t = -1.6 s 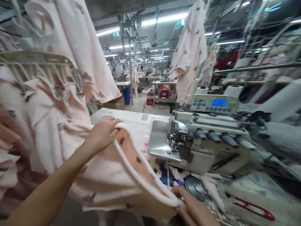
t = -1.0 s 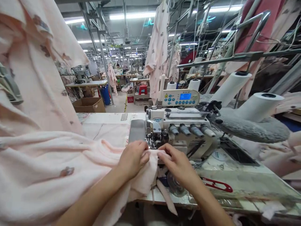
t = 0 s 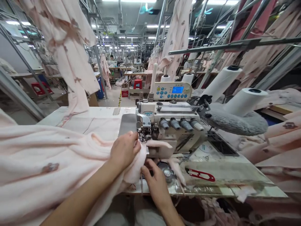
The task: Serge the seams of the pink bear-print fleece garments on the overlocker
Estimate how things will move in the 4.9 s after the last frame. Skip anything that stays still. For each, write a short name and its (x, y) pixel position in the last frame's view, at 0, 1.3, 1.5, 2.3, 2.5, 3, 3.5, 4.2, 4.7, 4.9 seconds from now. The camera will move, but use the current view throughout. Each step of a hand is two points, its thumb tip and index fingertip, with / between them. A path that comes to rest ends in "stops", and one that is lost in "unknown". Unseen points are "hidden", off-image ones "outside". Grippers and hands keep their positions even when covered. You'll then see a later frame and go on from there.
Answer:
left hand: (136, 140)/(136, 142) (137, 149)/(139, 151) (135, 143)/(138, 144) (136, 140)/(138, 140) (136, 149)/(142, 146) (138, 153)/(148, 145) (135, 177)/(141, 178) (143, 168)/(148, 163) (131, 139)/(134, 137) (132, 136)/(131, 133)
right hand: (143, 165)/(143, 165) (151, 151)/(149, 154) (150, 143)/(151, 146) (154, 142)/(152, 143) (155, 156)/(156, 150) (147, 159)/(146, 162) (142, 177)/(140, 178) (158, 181)/(147, 179) (157, 175)/(147, 170) (155, 173)/(147, 168)

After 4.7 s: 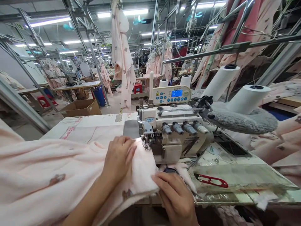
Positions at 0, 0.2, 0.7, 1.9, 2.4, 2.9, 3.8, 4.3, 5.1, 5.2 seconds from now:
pink bear-print fleece garment: (63, 176) (65, 173) (64, 174) (55, 187) outside outside outside outside hidden hidden
pink bear-print fleece garment: hidden hidden hidden hidden hidden outside outside (33, 206) (70, 174) (68, 171)
left hand: (135, 147)/(137, 144) (135, 143)/(134, 140) (135, 132)/(133, 131) (134, 182)/(135, 161) unknown
right hand: (164, 184)/(153, 180) (162, 182)/(153, 177) (157, 158)/(151, 155) (174, 182)/(167, 169) unknown

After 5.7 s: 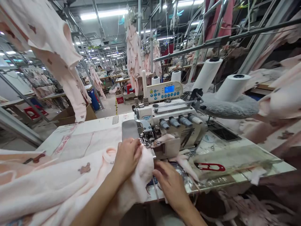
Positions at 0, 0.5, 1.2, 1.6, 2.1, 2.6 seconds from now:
pink bear-print fleece garment: (71, 182) (79, 178) (79, 181) (74, 190) (69, 193) (72, 189)
left hand: (139, 146)/(140, 150) (141, 145)/(140, 149) (151, 179)/(158, 165) (150, 189)/(155, 191) (155, 193)/(159, 193) (133, 140)/(132, 140)
right hand: (153, 167)/(154, 172) (155, 161)/(156, 166) (155, 168)/(153, 171) (157, 188)/(156, 193) (170, 187)/(160, 181) (164, 172)/(158, 172)

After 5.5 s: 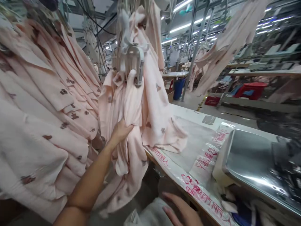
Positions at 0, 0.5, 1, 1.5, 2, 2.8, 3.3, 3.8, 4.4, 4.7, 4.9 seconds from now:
pink bear-print fleece garment: (127, 129) (134, 123) (136, 140) (146, 146) (138, 132) (150, 141) (146, 137) (148, 137) (150, 140) (148, 138) (150, 137)
left hand: (132, 125)/(130, 120) (150, 137)/(146, 129) (183, 158)/(194, 148) (206, 123)/(206, 125) outside/(295, 197) (278, 177)/(288, 187) (284, 176)/(283, 179) (296, 196)/outside outside outside outside
right hand: (161, 201)/(159, 186) (134, 178)/(138, 171) (227, 205)/(204, 164) unknown

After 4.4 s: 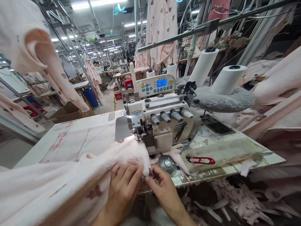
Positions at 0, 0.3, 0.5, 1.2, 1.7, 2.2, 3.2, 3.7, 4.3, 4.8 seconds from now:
pink bear-print fleece garment: (71, 188) (62, 194) (62, 191) (64, 191) (67, 178) (38, 201) (41, 199) outside stops
left hand: (138, 178)/(144, 170) (137, 185)/(144, 181) (141, 189)/(145, 183) (126, 137)/(125, 133) (124, 121)/(123, 121) (103, 157)/(105, 155) (167, 187)/(154, 174) unknown
right hand: (146, 177)/(144, 177) (146, 184)/(147, 187) (150, 185)/(145, 188) (151, 164)/(145, 163) (150, 159)/(146, 154) (132, 174)/(130, 175) (169, 164)/(164, 156) unknown

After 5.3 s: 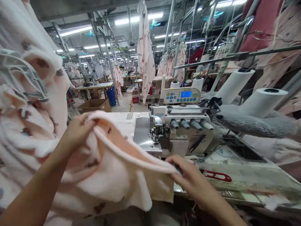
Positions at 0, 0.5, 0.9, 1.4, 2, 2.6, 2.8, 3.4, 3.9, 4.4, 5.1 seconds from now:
pink bear-print fleece garment: (89, 169) (86, 153) (93, 148) (100, 149) (92, 156) (95, 157) (96, 153) (104, 147) (100, 155) (99, 149) (102, 149)
left hand: (95, 120)/(99, 116) (155, 148)/(154, 147) (150, 141)/(152, 143) (150, 139)/(150, 141) (143, 169)/(148, 166) (164, 180)/(163, 185) (158, 151)/(160, 148) (157, 163)/(162, 154) (152, 171)/(159, 167) (156, 151)/(157, 148) (147, 127)/(146, 127)
right hand: (172, 172)/(166, 170) (163, 147)/(157, 146) (163, 140)/(163, 144) (167, 141)/(165, 140) (156, 167)/(155, 169) (162, 161)/(159, 171) (161, 160)/(158, 165) (162, 158)/(159, 163) (166, 177)/(166, 158) (170, 173)/(164, 172) (164, 151)/(162, 151)

